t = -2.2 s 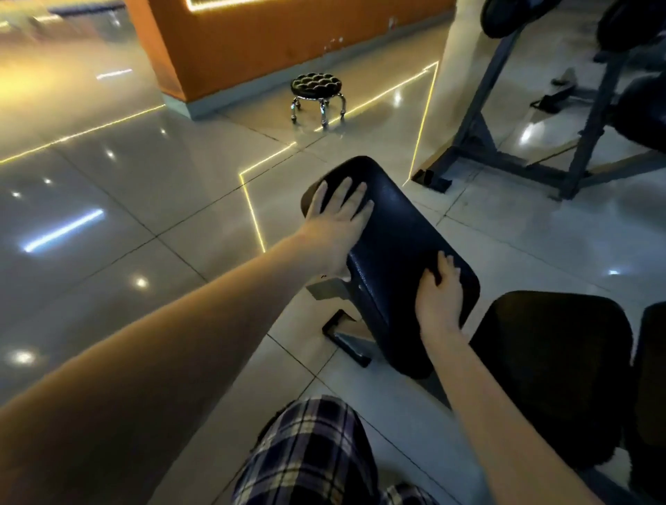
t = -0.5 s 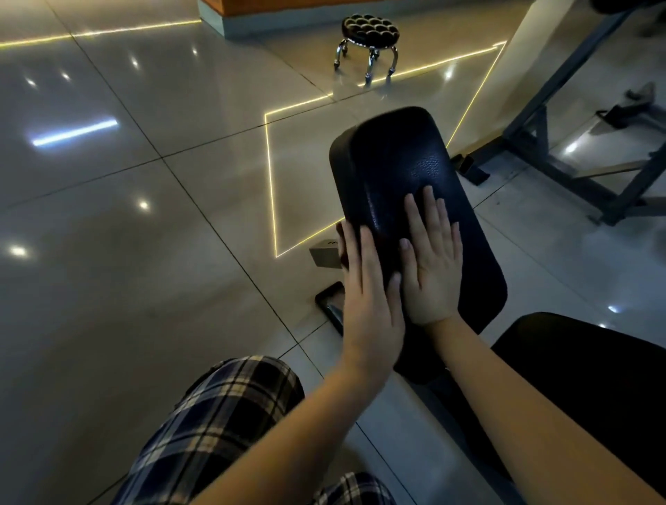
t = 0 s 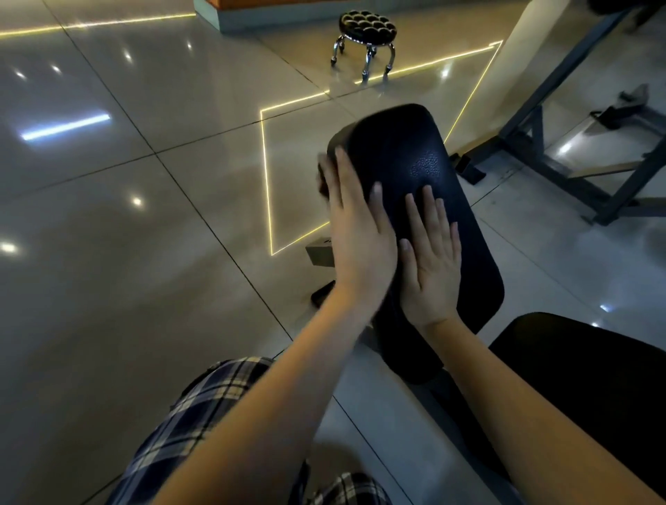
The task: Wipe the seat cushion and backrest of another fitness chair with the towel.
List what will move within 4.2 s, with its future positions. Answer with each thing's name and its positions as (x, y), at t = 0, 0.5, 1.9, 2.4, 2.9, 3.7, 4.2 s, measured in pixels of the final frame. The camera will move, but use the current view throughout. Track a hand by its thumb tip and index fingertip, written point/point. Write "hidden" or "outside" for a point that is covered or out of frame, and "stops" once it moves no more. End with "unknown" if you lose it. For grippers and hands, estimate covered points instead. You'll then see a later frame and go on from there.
dark maroon towel: (324, 185) (348, 291) (442, 202) (411, 107) (417, 266) (465, 279) (548, 321)
left hand: (372, 189)/(337, 156) (401, 315)/(370, 273) (431, 172)/(457, 81) (385, 203)/(383, 107) (395, 273)/(410, 141) (398, 277)/(418, 168) (536, 299)/(518, 262)
right hand: (405, 236)/(414, 194) (407, 235)/(413, 194) (425, 208)/(449, 186) (408, 126)/(417, 93) (409, 301)/(416, 264) (464, 304)/(475, 272) outside/(617, 250)

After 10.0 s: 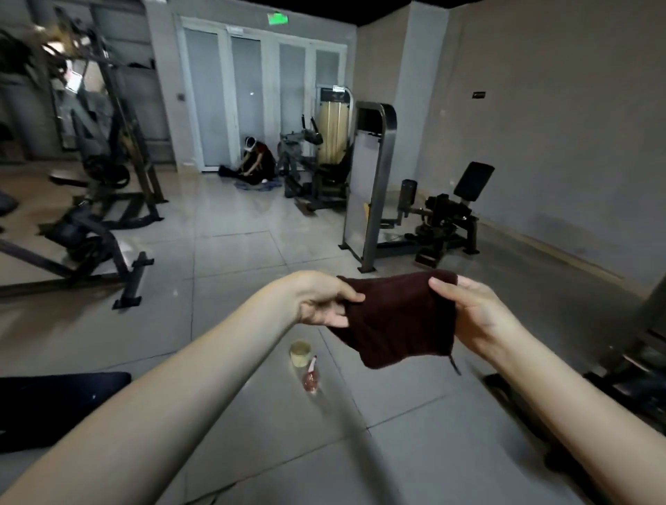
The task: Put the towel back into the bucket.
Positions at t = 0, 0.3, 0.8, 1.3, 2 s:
dark maroon towel: (400, 318) (359, 252) (302, 222) (305, 247) (307, 305)
left hand: (358, 303)/(371, 300) (329, 258)/(321, 233) (286, 210)/(284, 211) (292, 250)/(293, 240) (296, 304)/(295, 306)
right hand: (427, 287)/(418, 282) (378, 229)/(376, 227) (309, 219)/(309, 208) (319, 247)/(313, 235) (317, 300)/(318, 297)

